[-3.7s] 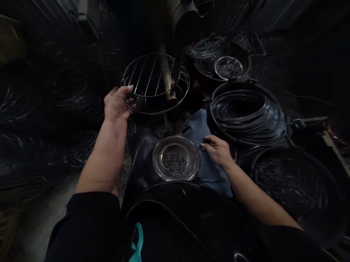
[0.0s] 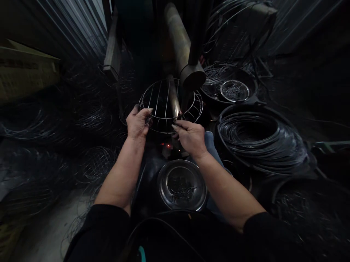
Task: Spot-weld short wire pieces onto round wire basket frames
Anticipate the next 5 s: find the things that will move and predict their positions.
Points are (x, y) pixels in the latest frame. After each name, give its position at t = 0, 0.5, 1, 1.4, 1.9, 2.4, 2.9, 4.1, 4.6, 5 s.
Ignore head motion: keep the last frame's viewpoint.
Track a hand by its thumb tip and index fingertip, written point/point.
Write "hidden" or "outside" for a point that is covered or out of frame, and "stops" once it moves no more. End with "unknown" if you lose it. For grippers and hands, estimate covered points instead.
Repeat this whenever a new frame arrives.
small bunch of short wire pieces: (175, 124) (178, 126) (181, 122) (181, 120) (180, 118) (181, 120) (182, 122) stops
left hand: (151, 109)/(142, 102) (155, 114)/(144, 109) (154, 114)/(144, 111) (155, 112)/(144, 109) (155, 110)/(145, 109) (155, 109)/(144, 108) (156, 109)/(145, 110) (158, 109)/(147, 108) stops
right hand: (173, 123)/(171, 124) (178, 127)/(175, 127) (181, 123)/(179, 122) (181, 120)/(179, 121) (181, 119)/(179, 119) unknown

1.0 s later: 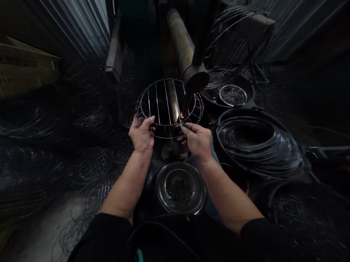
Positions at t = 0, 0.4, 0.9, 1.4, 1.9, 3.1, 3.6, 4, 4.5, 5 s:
left hand: (155, 116)/(145, 113) (156, 114)/(144, 111) (156, 112)/(145, 111) (156, 112)/(145, 110) (156, 111)/(146, 112) (159, 111)/(148, 110) (159, 110)/(149, 111) (159, 109)/(149, 109) stops

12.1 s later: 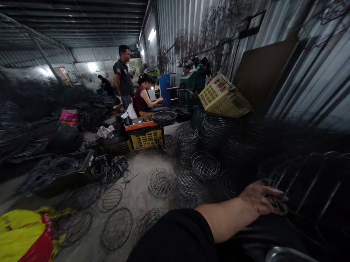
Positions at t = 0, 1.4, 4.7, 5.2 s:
round wire basket frame: (314, 200) (295, 185) hidden hidden
steel bowl of short wire pieces: (290, 255) outside hidden hidden
left hand: (280, 198)/(274, 187) (261, 183)/(263, 178) unknown

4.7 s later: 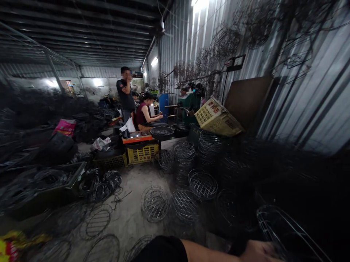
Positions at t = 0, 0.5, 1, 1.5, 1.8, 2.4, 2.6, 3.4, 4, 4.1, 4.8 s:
round wire basket frame: hidden hidden (345, 227) outside outside outside outside outside outside outside outside

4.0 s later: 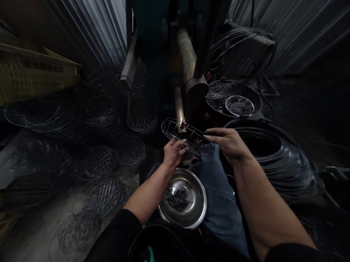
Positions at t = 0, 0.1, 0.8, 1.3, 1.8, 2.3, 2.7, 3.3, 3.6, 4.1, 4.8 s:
left hand: (185, 140)/(181, 140) (183, 139)/(179, 139) (181, 136)/(180, 137) (171, 136)/(165, 133) (181, 129)/(180, 132) (180, 131)/(179, 132) (187, 149)/(184, 136) (186, 146)/(180, 133) (186, 146)/(180, 134) (188, 147)/(179, 133) (188, 143)/(177, 133)
right hand: (204, 137)/(204, 132) (201, 134)/(202, 129) (205, 133)/(205, 129) (200, 134)/(203, 130) (196, 133)/(200, 131) (202, 134)/(204, 130) (209, 148)/(209, 144) (198, 134)/(201, 131) (198, 133)/(200, 130) (195, 127)/(198, 126) (192, 125)/(194, 125)

